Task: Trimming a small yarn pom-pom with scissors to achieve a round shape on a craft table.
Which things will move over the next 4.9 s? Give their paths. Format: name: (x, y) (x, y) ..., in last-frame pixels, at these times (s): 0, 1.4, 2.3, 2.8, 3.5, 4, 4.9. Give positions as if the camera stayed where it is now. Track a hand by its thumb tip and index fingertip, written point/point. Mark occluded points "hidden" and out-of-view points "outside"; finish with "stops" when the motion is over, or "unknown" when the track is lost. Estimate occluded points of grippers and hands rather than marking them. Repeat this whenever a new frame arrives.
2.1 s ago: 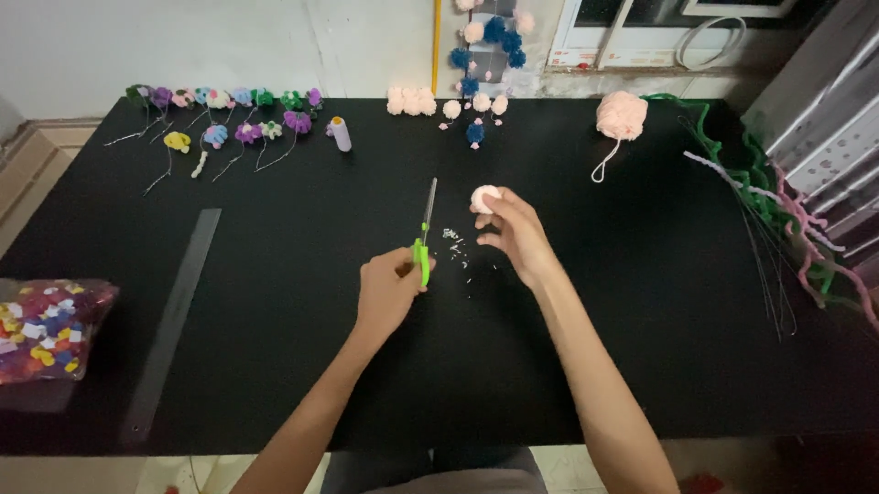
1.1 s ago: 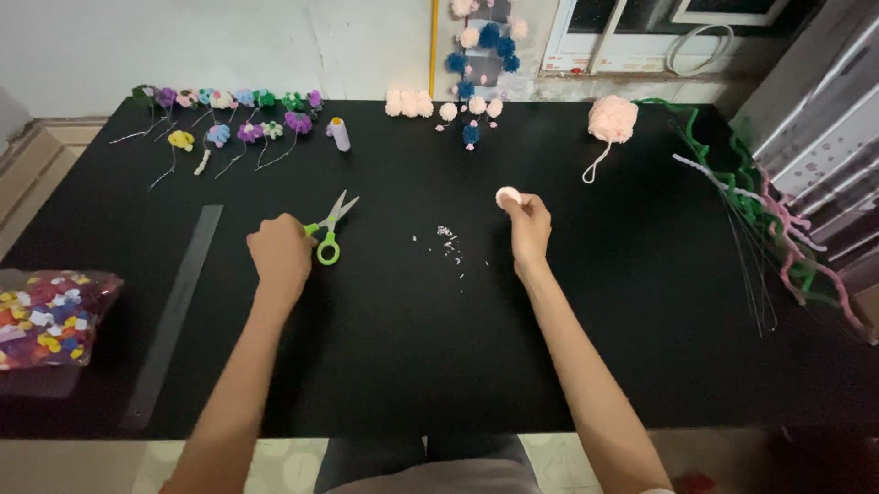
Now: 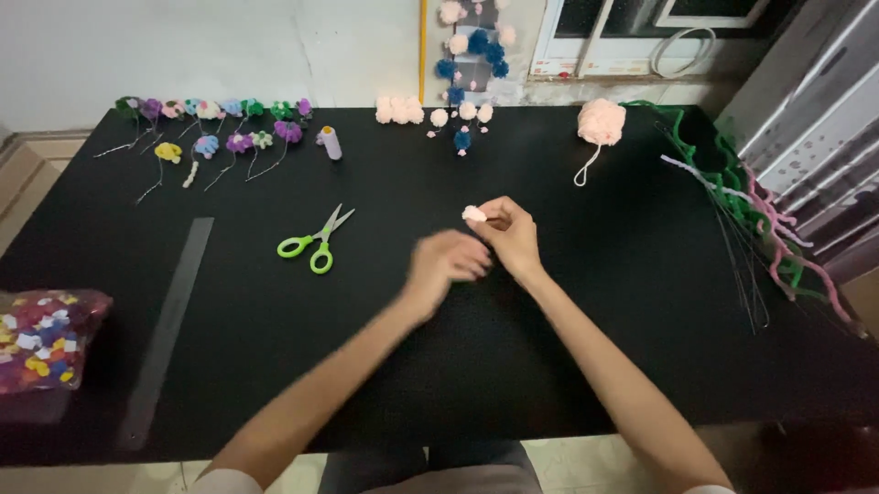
small pale pink pom-pom: (474, 215) (433, 235) (440, 239) (436, 238) (438, 234) (437, 236) (474, 222)
left hand: (466, 241)/(483, 247) (439, 245)/(435, 229) (436, 237)/(436, 227) (436, 235)/(433, 227) (437, 241)/(436, 229) (437, 236)/(436, 231) (315, 262)/(308, 258)
right hand: (470, 221)/(478, 211) (435, 237)/(436, 223) (439, 224)/(439, 233) (440, 242)/(435, 237) (435, 237)/(434, 237) (449, 232)/(438, 240) (465, 219)/(474, 227)

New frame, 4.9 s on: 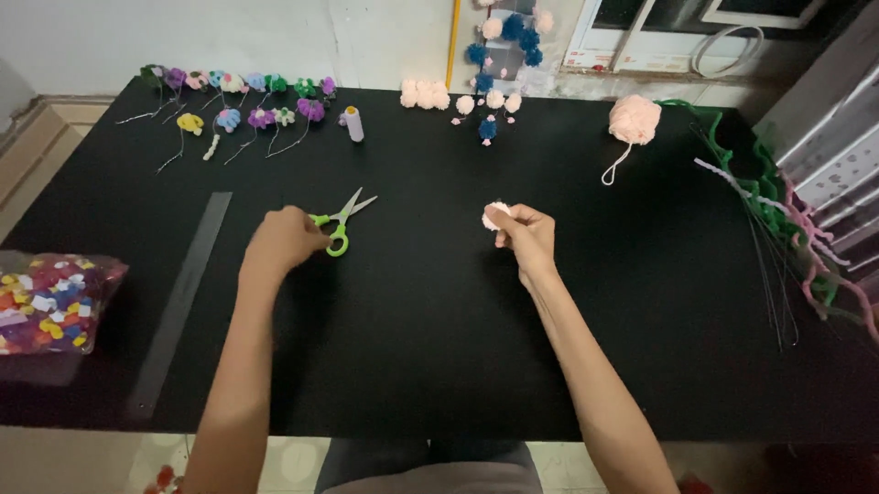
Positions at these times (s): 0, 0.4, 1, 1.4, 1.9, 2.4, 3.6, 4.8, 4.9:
green-handled scissors: (339, 220) (332, 227) (442, 189) (466, 231) (461, 225) (471, 234) stops
small pale pink pom-pom: (496, 215) (497, 207) (492, 204) (494, 210) (498, 202) stops
left hand: (330, 245)/(324, 241) (309, 245)/(303, 231) (464, 213)/(451, 219) (482, 255)/(470, 257) (475, 249)/(458, 262) (466, 256)/(463, 262) stops
right hand: (487, 211)/(496, 221) (494, 202)/(492, 207) (491, 200)/(481, 204) (500, 198)/(478, 209) (499, 198)/(488, 195) stops

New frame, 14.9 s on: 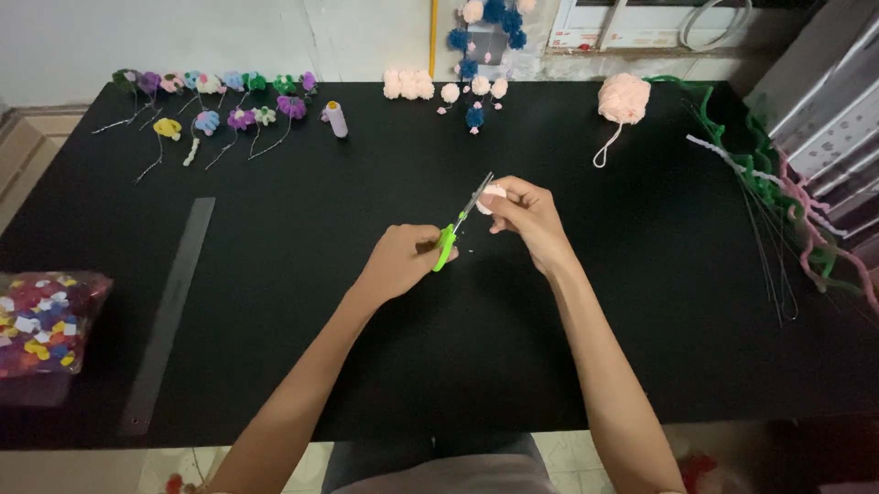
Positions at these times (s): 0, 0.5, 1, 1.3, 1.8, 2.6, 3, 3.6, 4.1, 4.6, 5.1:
green-handled scissors: (457, 224) (457, 224) (458, 230) (440, 215) (430, 209) (375, 206) stops
small pale pink pom-pom: (492, 199) (494, 198) (495, 194) (491, 194) (501, 191) (539, 172) (495, 175) (453, 200) (466, 209) stops
left hand: (447, 248)/(447, 258) (440, 246)/(439, 261) (442, 251)/(442, 256) (431, 240)/(429, 249) (424, 232)/(420, 241) (485, 254)/(460, 213) (616, 374)/(604, 364) (449, 202)/(449, 196) (447, 202)/(452, 195) (453, 212)/(460, 201) (457, 211)/(457, 199)
right hand: (483, 199)/(479, 195) (485, 199)/(481, 196) (481, 208)/(485, 187) (485, 196)/(487, 185) (497, 187)/(497, 190) (539, 168)/(535, 175) (495, 169)/(497, 170) (453, 205)/(453, 201) (471, 213)/(474, 206) (463, 219)/(466, 201) (467, 209)/(468, 200)

